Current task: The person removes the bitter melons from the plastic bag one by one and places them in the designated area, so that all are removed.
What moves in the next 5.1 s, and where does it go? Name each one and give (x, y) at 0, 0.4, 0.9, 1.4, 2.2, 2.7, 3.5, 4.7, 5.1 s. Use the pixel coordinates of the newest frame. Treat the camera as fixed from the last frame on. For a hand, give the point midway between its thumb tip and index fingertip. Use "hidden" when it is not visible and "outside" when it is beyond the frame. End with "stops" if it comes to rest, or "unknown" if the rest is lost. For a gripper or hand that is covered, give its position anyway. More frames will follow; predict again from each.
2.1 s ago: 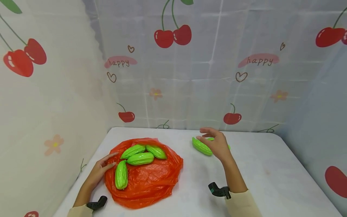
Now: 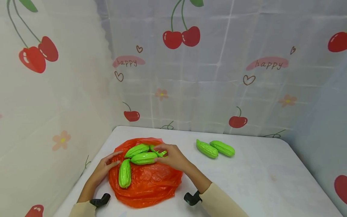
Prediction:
green bitter melon: (144, 158) (144, 158) (144, 158) (144, 158) (143, 159) (143, 160) (145, 159) (160, 159) (164, 162)
right hand: (155, 155) (150, 156) (149, 155) (147, 154) (147, 158) (147, 159) (148, 159) (165, 160) (169, 163)

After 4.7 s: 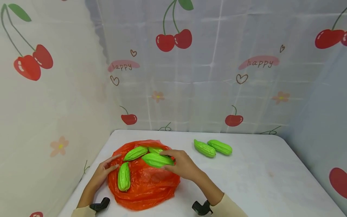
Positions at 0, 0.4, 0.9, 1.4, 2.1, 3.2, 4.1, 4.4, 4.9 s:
green bitter melon: (157, 160) (162, 162) (169, 164) (177, 165) (186, 161) (195, 157) (201, 156) (201, 158) (202, 159)
right hand: (163, 161) (167, 163) (174, 164) (182, 166) (191, 162) (198, 158) (203, 158) stops

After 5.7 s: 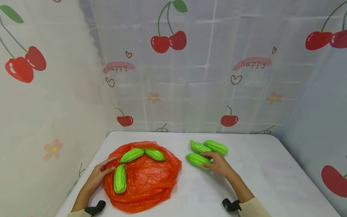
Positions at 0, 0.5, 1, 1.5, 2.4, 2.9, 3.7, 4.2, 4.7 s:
right hand: (202, 160) (203, 160) (205, 158) (201, 155) (169, 158) (160, 153) stops

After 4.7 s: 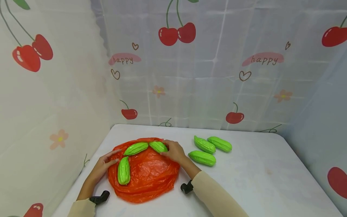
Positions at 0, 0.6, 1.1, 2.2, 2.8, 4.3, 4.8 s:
green bitter melon: (159, 147) (160, 148) (160, 148) (173, 152) (181, 155) (200, 154) (207, 154)
right hand: (162, 148) (163, 149) (165, 147) (179, 152) (188, 154) (209, 152) (216, 151)

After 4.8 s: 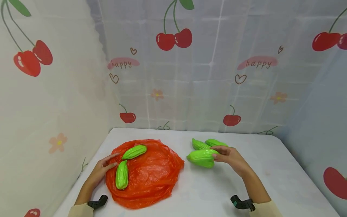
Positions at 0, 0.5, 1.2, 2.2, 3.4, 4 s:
green bitter melon: (204, 156) (213, 154) (221, 153) (225, 152) (229, 157) (229, 158)
right hand: (213, 153) (222, 151) (231, 150) (236, 149) (238, 153) (238, 155)

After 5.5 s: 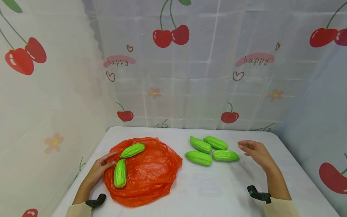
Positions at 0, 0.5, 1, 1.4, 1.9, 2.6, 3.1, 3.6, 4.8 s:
right hand: (240, 144) (232, 141) (214, 146) (195, 153) (171, 159) (141, 162) (129, 165) (123, 169) (117, 173)

